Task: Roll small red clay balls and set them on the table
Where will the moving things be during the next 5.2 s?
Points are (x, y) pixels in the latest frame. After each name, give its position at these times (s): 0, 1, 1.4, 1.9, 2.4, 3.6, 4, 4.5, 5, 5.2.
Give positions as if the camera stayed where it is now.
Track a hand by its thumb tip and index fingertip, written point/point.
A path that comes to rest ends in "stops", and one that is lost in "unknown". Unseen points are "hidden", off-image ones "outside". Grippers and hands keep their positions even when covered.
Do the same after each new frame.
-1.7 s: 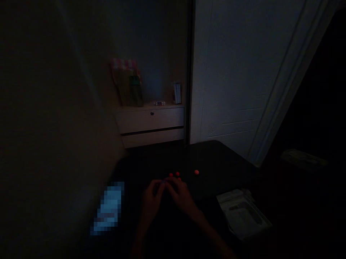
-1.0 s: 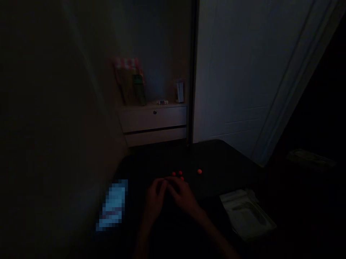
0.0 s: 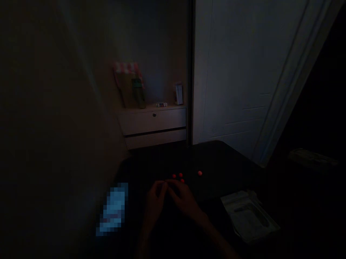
left hand: (166, 182)/(167, 183) (167, 185)/(169, 188) (166, 185)/(168, 189) (166, 183)/(165, 186) (165, 183)/(166, 184) (164, 182)/(165, 185) (168, 184)/(168, 183) (165, 183)/(167, 187) (165, 184)/(167, 190) (165, 184)/(167, 190)
right hand: (167, 188)/(164, 183) (165, 194)/(162, 183) (165, 195)/(163, 183) (165, 193)/(162, 181) (168, 187)/(165, 179) (167, 188)/(166, 182) (168, 188)/(164, 182) (166, 189)/(163, 184) stops

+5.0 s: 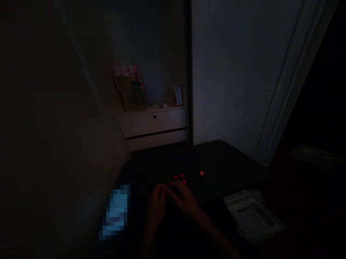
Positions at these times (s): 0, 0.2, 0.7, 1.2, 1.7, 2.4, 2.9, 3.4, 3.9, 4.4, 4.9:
left hand: (167, 185)/(169, 191) (166, 186)/(169, 191) (168, 183)/(170, 184) (169, 184)/(171, 186) (164, 184)/(167, 189) (169, 184)/(170, 187) (168, 185)/(170, 192) (168, 185)/(170, 191) (173, 188)/(170, 192) (167, 184)/(166, 183) (165, 185)/(165, 181)
right hand: (168, 190)/(165, 187) (167, 192)/(166, 187) (170, 186)/(167, 181) (169, 190)/(164, 184) (167, 192)/(164, 186) (171, 186)/(168, 178) (170, 187)/(165, 180) (167, 196)/(165, 181) (168, 196)/(166, 183) (167, 193)/(165, 180) (168, 191)/(165, 180)

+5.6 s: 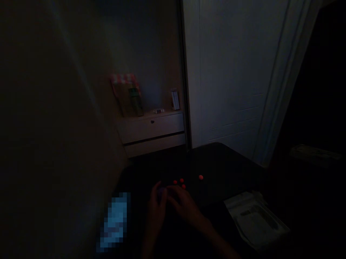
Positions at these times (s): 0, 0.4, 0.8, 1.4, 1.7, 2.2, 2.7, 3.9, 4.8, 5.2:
left hand: (163, 189)/(160, 183) (166, 191)/(165, 186) (167, 192)/(165, 186) (168, 191)/(168, 191) (167, 190)/(167, 192) (166, 190)/(167, 195) (165, 190)/(165, 198) (164, 190)/(164, 187) (165, 191)/(165, 188) (165, 190)/(165, 191)

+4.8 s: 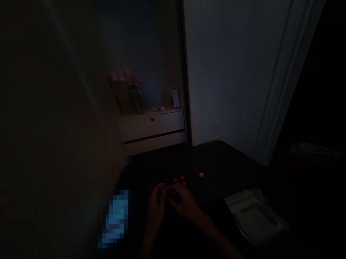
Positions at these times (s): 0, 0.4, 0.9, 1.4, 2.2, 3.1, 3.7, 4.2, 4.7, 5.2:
left hand: (165, 188)/(165, 185) (165, 187)/(166, 188) (164, 187)/(166, 190) (165, 187)/(167, 192) (166, 187)/(170, 189) (167, 188)/(173, 195) (171, 189)/(170, 188) (166, 187)/(163, 189) (162, 186)/(165, 193) (162, 186)/(163, 202)
right hand: (167, 199)/(165, 191) (168, 200)/(165, 193) (167, 199)/(165, 193) (165, 209)/(162, 186) (165, 207)/(163, 190) (170, 199)/(163, 192) (169, 200)/(164, 189) (169, 197)/(166, 184) stops

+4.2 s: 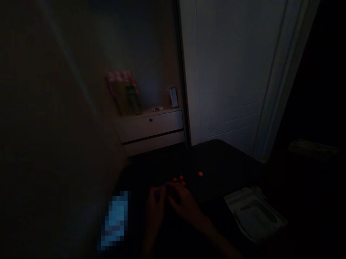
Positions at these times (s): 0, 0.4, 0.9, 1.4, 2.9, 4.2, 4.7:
left hand: (165, 186)/(163, 189) (161, 186)/(164, 193) (161, 186)/(163, 202) (159, 186)/(162, 200) (171, 191)/(173, 190) (170, 189)/(172, 192) (170, 190)/(170, 189)

